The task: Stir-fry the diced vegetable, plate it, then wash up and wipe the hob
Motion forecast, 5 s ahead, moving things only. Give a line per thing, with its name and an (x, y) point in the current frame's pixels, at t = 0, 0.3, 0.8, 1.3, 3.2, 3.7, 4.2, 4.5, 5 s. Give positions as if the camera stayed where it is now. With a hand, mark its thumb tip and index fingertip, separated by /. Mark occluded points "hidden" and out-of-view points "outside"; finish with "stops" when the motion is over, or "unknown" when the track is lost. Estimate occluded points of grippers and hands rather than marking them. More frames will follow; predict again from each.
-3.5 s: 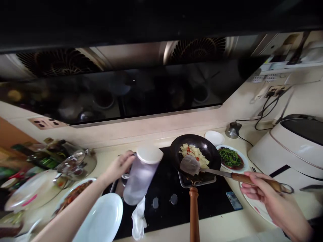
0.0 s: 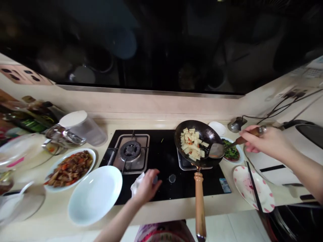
metal spatula with wooden handle: (233, 143) (220, 140) (227, 142) (223, 147) hidden (244, 139) (252, 178) (241, 149) (240, 141)
black wok with wooden handle: (198, 143) (198, 143) (201, 143) (203, 147) stops
left hand: (159, 178)/(157, 172) (172, 181)/(174, 174) (203, 203)/(206, 206) (213, 212)/(208, 215) (211, 211)/(206, 215) stops
right hand: (241, 133)/(242, 134) (230, 130)/(229, 131) (240, 143)/(236, 143) (233, 133)/(231, 140) unknown

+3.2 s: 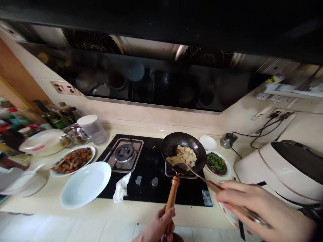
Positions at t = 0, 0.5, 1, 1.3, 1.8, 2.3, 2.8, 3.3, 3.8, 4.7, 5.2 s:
metal spatula with wooden handle: hidden (209, 145) (192, 165) (199, 150) (203, 145) (200, 154) (204, 160) (193, 154) (201, 168) (195, 152) (207, 159)
left hand: (173, 203)/(173, 214) (172, 203)/(173, 214) (172, 202)/(173, 214) (172, 203)/(173, 214) (172, 203)/(172, 214) (171, 202)/(172, 214) (170, 202)/(171, 214) (171, 202)/(171, 214) (171, 202)/(171, 212) (169, 209)/(171, 212) (167, 208)/(169, 213)

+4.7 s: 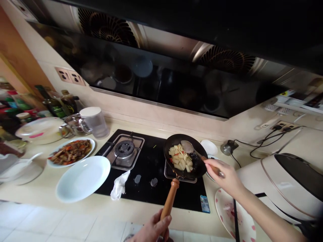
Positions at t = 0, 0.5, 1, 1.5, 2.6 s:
metal spatula with wooden handle: (201, 157) (211, 165) (196, 160) (196, 169) (219, 167)
right hand: (206, 166)/(202, 164) (229, 166)/(231, 166) (209, 183)/(199, 177) (203, 197)/(202, 190) (221, 202)/(217, 196)

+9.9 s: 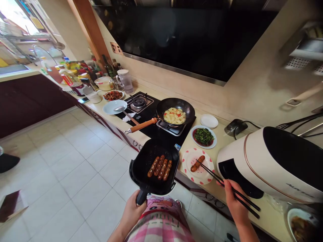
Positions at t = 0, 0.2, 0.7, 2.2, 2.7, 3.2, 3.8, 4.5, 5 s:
pair of black chopsticks: (227, 188) (220, 182) (184, 183) hidden (189, 182) (241, 187) (227, 176) (181, 178) (233, 198)
browned sausage: (168, 170) (168, 170) (168, 170) (191, 161) stops
browned sausage: (163, 169) (163, 169) (163, 169) (163, 169) (166, 169) (206, 164) (200, 164) stops
browned sausage: (159, 165) (159, 165) (159, 165) (159, 165) (159, 165) (159, 165) (159, 165) (159, 165) (197, 162)
right hand: (223, 184)/(221, 183) (216, 180)/(215, 178) (178, 177)/(177, 179) unknown

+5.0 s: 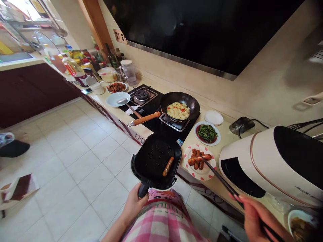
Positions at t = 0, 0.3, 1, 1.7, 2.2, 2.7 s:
pair of black chopsticks: (237, 197) (240, 183) (182, 174) (245, 194) (235, 177) (244, 191)
browned sausage: (200, 159) (210, 166) (207, 162) stops
browned sausage: (168, 166) (168, 166) (168, 166) (203, 159) hidden hidden
right hand: (244, 203)/(240, 196) (234, 175)/(231, 176) (174, 166)/(173, 171) (238, 186)/(234, 182) (227, 170)/(224, 169) (241, 185)/(236, 180)

